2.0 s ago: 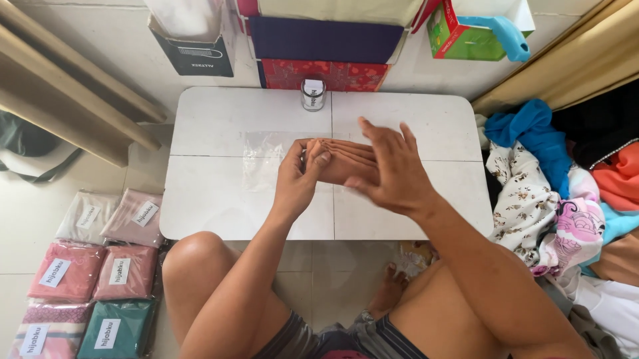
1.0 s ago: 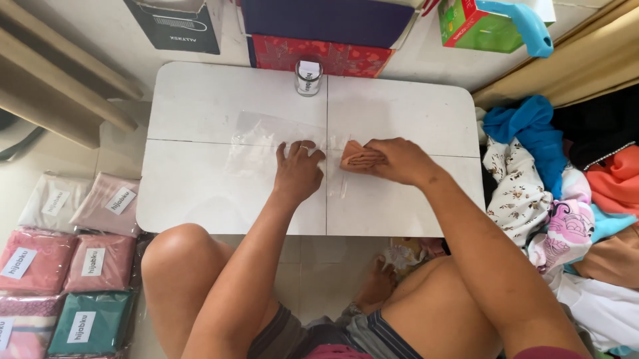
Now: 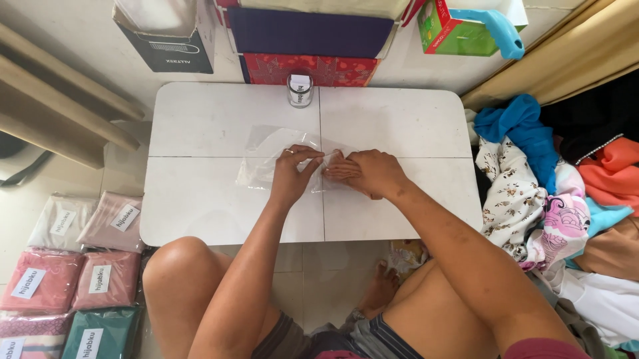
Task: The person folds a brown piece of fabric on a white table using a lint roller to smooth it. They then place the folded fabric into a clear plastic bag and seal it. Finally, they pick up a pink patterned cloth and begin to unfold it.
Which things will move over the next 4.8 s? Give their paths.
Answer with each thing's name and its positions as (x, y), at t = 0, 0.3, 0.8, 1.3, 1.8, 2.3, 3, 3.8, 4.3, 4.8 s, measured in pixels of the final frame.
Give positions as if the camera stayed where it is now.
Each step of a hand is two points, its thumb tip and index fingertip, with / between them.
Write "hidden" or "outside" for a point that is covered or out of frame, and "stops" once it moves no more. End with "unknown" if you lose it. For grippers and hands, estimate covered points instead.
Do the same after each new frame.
folded brown fabric: (349, 172) (347, 170) (331, 182) (322, 187) (332, 176) (317, 164) (304, 182) (311, 182) (359, 180) (354, 168)
clear plastic bag: (283, 160) (285, 153) (262, 173) (264, 179) (274, 169) (277, 157) (275, 164) (292, 176) (357, 194) (354, 184)
left hand: (320, 159)/(325, 156) (330, 160)/(334, 156) (284, 185)/(318, 166) (262, 193)/(301, 169) (294, 174)/(313, 169) (258, 165)/(297, 158) (230, 188)/(305, 161) (257, 158)/(320, 145) (348, 206)/(330, 139) (326, 159)/(324, 145)
right hand: (354, 179)/(351, 164) (349, 181)/(345, 144) (336, 205)/(330, 158) (342, 197)/(340, 144) (358, 161)/(351, 142) (311, 214)/(305, 198) (291, 237)/(277, 212) (307, 240)/(297, 179) (393, 184)/(373, 168) (394, 161)/(396, 145)

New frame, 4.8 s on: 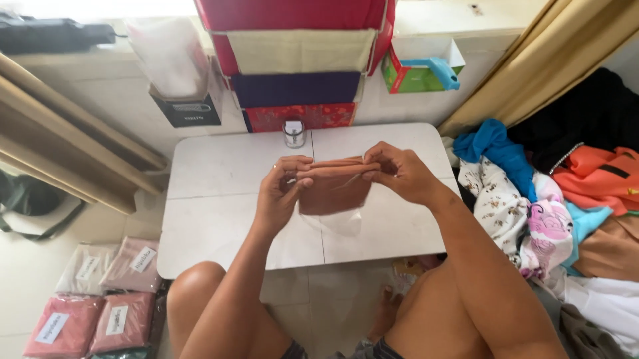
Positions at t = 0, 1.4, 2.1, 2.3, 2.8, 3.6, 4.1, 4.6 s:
folded brown fabric: (335, 185) (331, 204) (283, 219) (296, 195) (306, 197) stops
clear plastic bag: (334, 196) (332, 197) (285, 196) (315, 184) (323, 194) stops
white hijabku label: hidden hidden hidden hidden hidden (293, 129) (343, 148) (390, 196)
left hand: (311, 178)/(309, 168) (309, 183)/(307, 178) (195, 125)/(210, 121) (248, 147)/(235, 137) (324, 208)/(320, 184) (328, 206)/(326, 193) (331, 159)/(333, 155) (312, 206)/(307, 179)
right hand: (366, 176)/(367, 164) (367, 173)/(362, 168) (299, 211)/(298, 197) (320, 185)/(323, 194) (323, 166)/(325, 157) (302, 123)/(296, 123) (345, 154)/(345, 147) (393, 200)/(398, 193)

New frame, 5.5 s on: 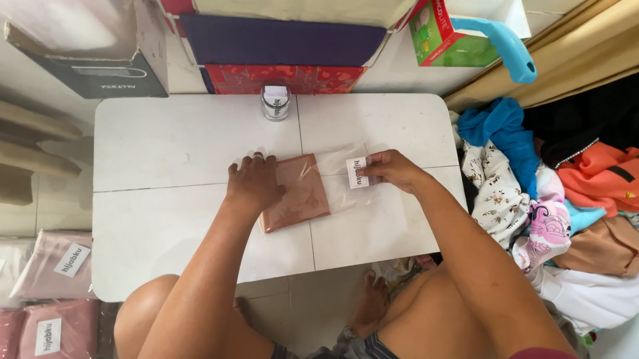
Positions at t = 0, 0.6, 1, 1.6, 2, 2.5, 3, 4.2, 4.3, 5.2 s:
folded brown fabric: (290, 192) (299, 208) (303, 196) (329, 214) (344, 229) (332, 224) (318, 236) (339, 203) (341, 199) (336, 193)
clear plastic bag: (316, 185) (314, 201) (322, 191) (358, 213) (372, 230) (359, 223) (349, 226) (353, 184) (355, 180) (343, 172)
white hijabku label: (357, 173) (344, 184) (346, 175) (368, 195) (378, 215) (346, 225) (324, 240) (331, 208) (334, 204) (327, 194)
left hand: (281, 189)/(269, 163) (301, 188)/(284, 182) (300, 186)/(293, 173) (318, 222)/(326, 202) (344, 235)/(345, 212) (326, 240)/(323, 215) (300, 254)/(302, 229) (314, 195)/(317, 182) (314, 193)/(316, 181) (307, 172)/(308, 167)
right hand: (360, 174)/(361, 172) (350, 184)/(348, 180) (349, 190)/(349, 170) (384, 207)/(386, 191) (390, 221)/(399, 213) (379, 229)/(377, 211) (413, 185)/(401, 175) (377, 191)/(369, 171) (375, 186)/(369, 166) (372, 172)/(369, 162)

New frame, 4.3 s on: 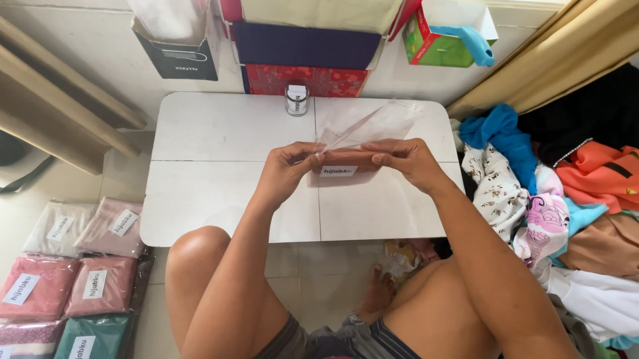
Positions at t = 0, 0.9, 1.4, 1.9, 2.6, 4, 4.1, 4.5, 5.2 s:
folded brown fabric: (344, 168) (342, 168) (335, 180) (331, 188) (328, 182) (338, 175) (336, 181) stops
clear plastic bag: (354, 150) (347, 150) (338, 177) (332, 189) (328, 182) (338, 175) (336, 181) stops
left hand: (322, 158)/(325, 150) (318, 148)/(320, 145) (313, 191)/(313, 185) (305, 197)/(305, 196) (304, 186)/(292, 175) (318, 164)/(308, 167) (316, 172)/(300, 172) (334, 185)/(326, 161) (335, 186)/(325, 160)
right hand: (372, 159)/(368, 145) (372, 153)/(370, 147) (367, 195)/(365, 190) (363, 197)/(359, 203) (376, 181)/(377, 175) (346, 171)/(358, 152) (348, 178)/(365, 156) (339, 184)/(339, 157) (339, 187)/(340, 159)

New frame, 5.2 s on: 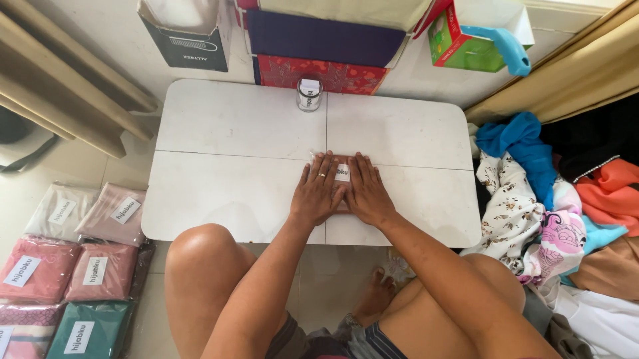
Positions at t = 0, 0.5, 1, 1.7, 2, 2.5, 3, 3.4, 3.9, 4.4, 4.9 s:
folded brown fabric: (340, 182) (343, 177) (323, 179) outside outside hidden hidden hidden hidden hidden hidden
clear plastic bag: (340, 182) (343, 177) (323, 179) outside outside hidden hidden hidden hidden hidden hidden
white hijabku label: (340, 173) (340, 162) (315, 155) outside outside hidden hidden hidden hidden hidden hidden
pink patterned cloth: (557, 234) (557, 234) (557, 234) (557, 234) (557, 234) (557, 234) outside outside outside (493, 192) (366, 228)
left hand: (343, 188)/(335, 160) (329, 173)/(325, 156) (284, 246)/(254, 178) outside outside (74, 291)/(41, 290) (292, 128)/(296, 102) (387, 199)/(396, 180) (612, 214)/(621, 212) (321, 59)/(306, 44) (316, 194)/(300, 109)
right hand: (347, 189)/(350, 159) (360, 168)/(371, 154) (394, 122)/(395, 132) (355, 140)/(350, 115) (355, 162)/(348, 138) (437, 199)/(436, 170) (600, 219)/outside outside outside (581, 76)/(601, 20) (362, 163)/(355, 152)

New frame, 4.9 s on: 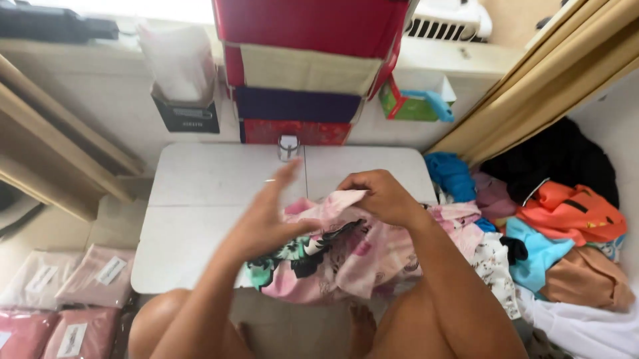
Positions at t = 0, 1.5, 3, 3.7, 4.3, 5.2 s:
pink patterned cloth: (354, 249) (346, 236) (330, 237) (328, 237) (329, 227) (335, 231)
left hand: (312, 229)/(294, 165) (339, 235)/(327, 175) (336, 201)/(333, 196) (310, 169)/(322, 178) (275, 158)/(284, 160) (327, 196)/(334, 185)
right hand: (345, 202)/(339, 194) (356, 214)/(361, 206) (343, 208)/(341, 203) (355, 192)/(354, 186) (414, 171)/(407, 174) (354, 174)/(351, 169)

